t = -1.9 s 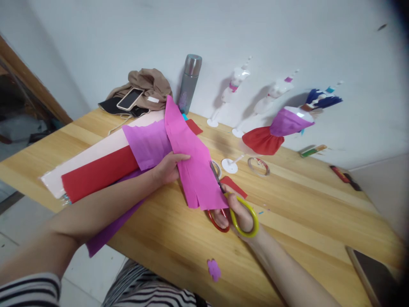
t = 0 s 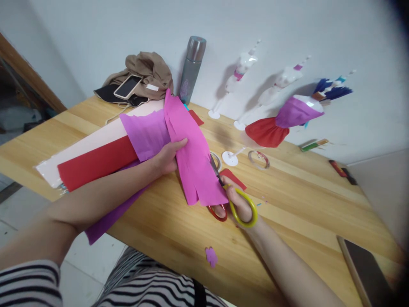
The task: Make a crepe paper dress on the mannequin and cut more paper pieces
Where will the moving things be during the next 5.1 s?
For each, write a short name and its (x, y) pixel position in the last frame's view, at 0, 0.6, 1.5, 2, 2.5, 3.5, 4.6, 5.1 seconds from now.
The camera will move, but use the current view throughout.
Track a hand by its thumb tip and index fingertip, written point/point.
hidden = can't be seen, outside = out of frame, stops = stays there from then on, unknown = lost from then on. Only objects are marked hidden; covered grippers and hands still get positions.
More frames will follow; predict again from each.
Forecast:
left hand: (189, 139)/(196, 141) (192, 142)/(198, 144) (192, 143)/(198, 143) (192, 143)/(198, 144) (192, 143)/(198, 143) (196, 145)/(201, 147) (188, 140)/(195, 144) unknown
right hand: (228, 186)/(217, 192) (225, 187)/(220, 192) (218, 188)/(222, 191) (219, 187)/(219, 191) (220, 186)/(220, 192) (222, 181)/(220, 191) (219, 181)/(220, 190) (224, 179)/(219, 186)

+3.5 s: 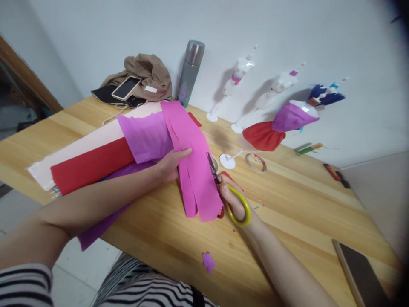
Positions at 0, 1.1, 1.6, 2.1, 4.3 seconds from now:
left hand: (194, 148)/(199, 149) (186, 143)/(192, 147) unknown

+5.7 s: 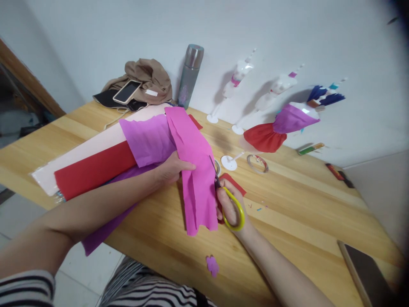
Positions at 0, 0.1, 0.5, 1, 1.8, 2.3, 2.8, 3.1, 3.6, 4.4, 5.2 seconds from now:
magenta crepe paper sheet: (197, 169) (197, 169) (193, 171) (194, 174) (194, 175) (194, 175) (194, 176) (194, 177) (194, 177) (193, 178) (195, 181)

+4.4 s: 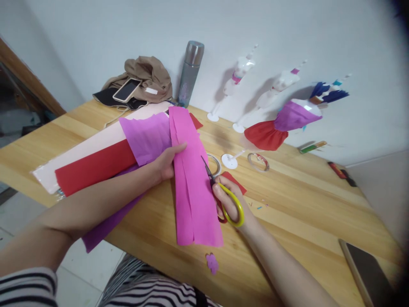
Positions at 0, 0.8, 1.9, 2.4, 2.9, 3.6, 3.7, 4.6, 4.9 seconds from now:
magenta crepe paper sheet: (193, 177) (195, 179) (197, 181) (196, 181) (198, 182) stops
left hand: (188, 143)/(195, 148) (192, 147)/(198, 149) (198, 150)/(199, 151) (198, 150)/(200, 152) (196, 149)/(198, 152) (196, 151)/(200, 153) stops
right hand: (212, 184)/(216, 193) (218, 182)/(215, 192) (222, 178)/(221, 197) (221, 179)/(220, 194) (220, 179)/(220, 192) (221, 183)/(215, 192) (219, 183)/(214, 191) (220, 182)/(217, 193) (221, 179)/(217, 191)

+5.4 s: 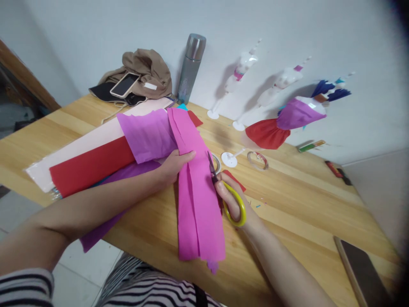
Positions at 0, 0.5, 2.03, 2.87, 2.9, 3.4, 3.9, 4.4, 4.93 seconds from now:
magenta crepe paper sheet: (196, 184) (197, 186) (197, 186) (196, 184) (195, 184) (189, 185) (184, 189) (181, 190) (176, 192)
scissors with yellow and red handles: (220, 188) (220, 187) (221, 185) (234, 179) (234, 179) (241, 167) (237, 165) (229, 166) (224, 167)
left hand: (202, 152)/(203, 153) (201, 152)/(203, 154) (201, 152)/(202, 154) (202, 150)/(203, 151) (202, 150)/(203, 150) (200, 149)/(204, 149) (198, 157)/(206, 147) (197, 166)/(206, 155) (194, 171)/(206, 158)
right hand: (215, 182)/(216, 191) (216, 179)/(216, 189) (221, 173)/(218, 190) (235, 173)/(228, 183) (236, 174)/(229, 183) (250, 168)/(232, 168) (249, 164)/(232, 166) (241, 165)/(228, 172) (235, 164)/(216, 170)

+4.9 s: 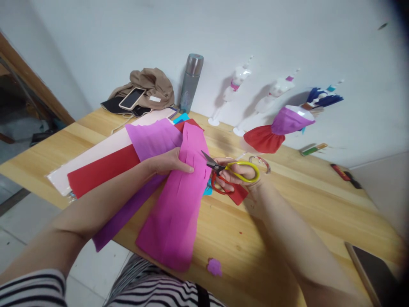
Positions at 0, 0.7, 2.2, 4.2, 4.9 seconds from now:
magenta crepe paper sheet: (181, 194) (180, 197) (181, 202) (181, 203) (170, 194)
scissors with yellow and red handles: (225, 171) (228, 174) (224, 176) (222, 179) (216, 187)
left hand: (197, 174)/(208, 163) (198, 175)/(207, 166) (199, 180)/(213, 167) (196, 171)/(211, 169) (191, 148)/(194, 157)
right hand: (234, 168)/(217, 174) (233, 176)/(223, 176) (230, 177)/(217, 178) (217, 186)/(219, 178) (214, 200)/(217, 188)

